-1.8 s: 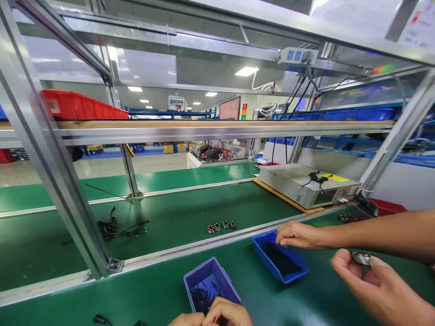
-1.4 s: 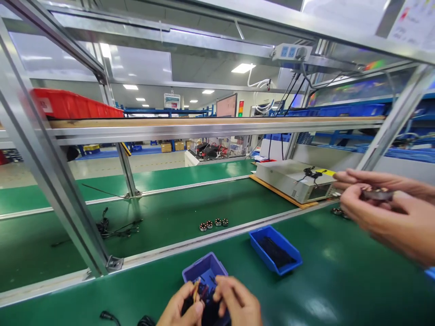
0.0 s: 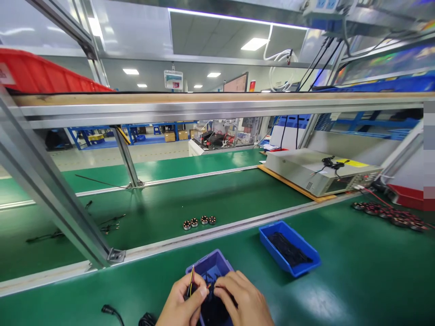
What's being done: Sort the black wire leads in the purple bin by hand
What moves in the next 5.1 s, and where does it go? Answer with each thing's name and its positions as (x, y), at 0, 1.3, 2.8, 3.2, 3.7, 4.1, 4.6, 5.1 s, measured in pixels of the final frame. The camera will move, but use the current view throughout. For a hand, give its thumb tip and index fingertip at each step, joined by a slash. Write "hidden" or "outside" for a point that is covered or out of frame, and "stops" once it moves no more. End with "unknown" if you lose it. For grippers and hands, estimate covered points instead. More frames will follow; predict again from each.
black cable with yellow-tipped wire leads: (193, 288) (193, 290) (195, 294) (196, 295) (194, 297) (192, 294) (191, 295) (198, 307)
left hand: (208, 279)/(203, 293) (209, 282)/(204, 295) (213, 288)/(205, 301) (214, 292)/(205, 305) (214, 295)/(206, 306) (213, 291)/(204, 303) (208, 294)/(202, 294) (210, 303)/(213, 315)
right hand: (217, 283)/(215, 294) (216, 282)/(216, 291) (216, 281)/(208, 283) (219, 281)/(210, 283) (219, 287)/(208, 291) (219, 292)/(206, 274) (216, 306)/(209, 306) outside

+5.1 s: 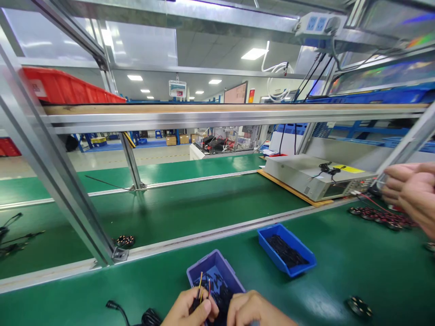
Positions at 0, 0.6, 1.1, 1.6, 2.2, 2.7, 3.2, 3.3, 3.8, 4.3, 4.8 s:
black cable with yellow-tipped wire leads: (199, 301) (193, 290) (191, 288) (192, 290) (192, 291) (192, 291) (190, 288) (190, 289) (192, 291) (194, 292) (195, 289)
left hand: (211, 296)/(213, 309) (206, 281)/(206, 298) (206, 281)/(204, 296) (208, 282)/(204, 297) (211, 285)/(203, 299) (210, 285)/(202, 300) (208, 280)/(200, 294) (209, 283)/(200, 297) (210, 287)/(201, 299) (211, 287)/(203, 299) (207, 290)/(203, 290)
right hand: (223, 321)/outside (210, 293)/(208, 302) (221, 278)/(216, 287) (219, 281)/(216, 292) (217, 277)/(213, 278) (213, 280)/(211, 282) (211, 284)/(206, 285) (207, 296)/(206, 300) (217, 273)/(214, 286) (213, 280)/(210, 295) (216, 295)/(210, 300)

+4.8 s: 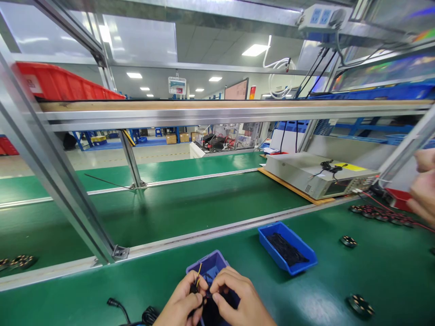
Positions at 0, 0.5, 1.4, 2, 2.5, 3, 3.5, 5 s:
left hand: (208, 289)/(204, 289) (209, 290)/(210, 290) (208, 285)/(202, 294) (209, 286)/(202, 293) (207, 280)/(203, 290) unknown
right hand: (216, 294)/(211, 299) (217, 300)/(215, 302) (221, 277)/(211, 282) (220, 279)/(211, 285) (219, 282)/(212, 293) unknown

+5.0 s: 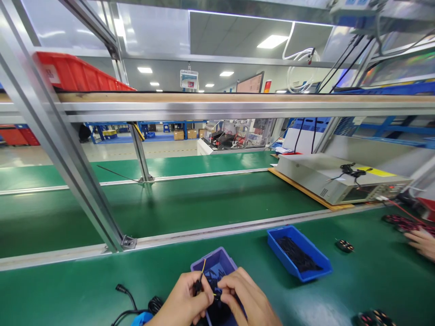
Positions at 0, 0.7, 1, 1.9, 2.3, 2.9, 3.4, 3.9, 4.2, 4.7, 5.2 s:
black cable with yellow-tipped wire leads: (199, 286) (203, 294) (201, 286) (206, 291) (208, 289) (210, 292) (209, 291) (207, 291) (208, 295) stops
left hand: (216, 290)/(209, 295) (208, 308)/(210, 303) (218, 306)/(211, 290) (211, 276)/(211, 283) (214, 280)/(208, 287) (215, 283)/(208, 291) (215, 287)/(207, 291) (212, 284)/(207, 287) (213, 287)/(209, 289) (212, 283)/(208, 287) (215, 285)/(209, 289)
right hand: (230, 287)/(220, 292) (221, 291)/(217, 303) (221, 299)/(214, 304) (215, 294)/(215, 305) (218, 273)/(217, 282) (218, 274)/(217, 278) (218, 273)/(217, 280) (218, 273)/(218, 281) (215, 277)/(215, 284) (217, 278)/(217, 286) (214, 278)/(213, 284)

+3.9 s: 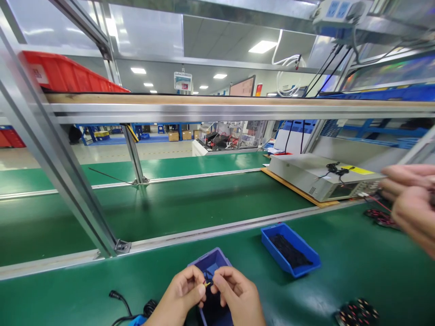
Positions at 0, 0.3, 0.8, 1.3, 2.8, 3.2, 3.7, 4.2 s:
black cable with yellow-tipped wire leads: (203, 291) (204, 295) (202, 293) (204, 296) (203, 303) (202, 306) (204, 303) (207, 306)
left hand: (207, 284)/(202, 287) (209, 286)/(204, 289) (207, 283)/(203, 287) (211, 285)/(204, 289) (212, 288)/(205, 296) (211, 290)/(204, 298) (214, 294)/(205, 298) (213, 305)/(205, 287)
right hand: (213, 272)/(213, 281) (211, 276)/(211, 284) (212, 277)/(213, 285) (209, 278)/(209, 283) (212, 279)/(208, 286) (214, 278)/(208, 283) (214, 284)/(207, 296) (217, 294)/(210, 298)

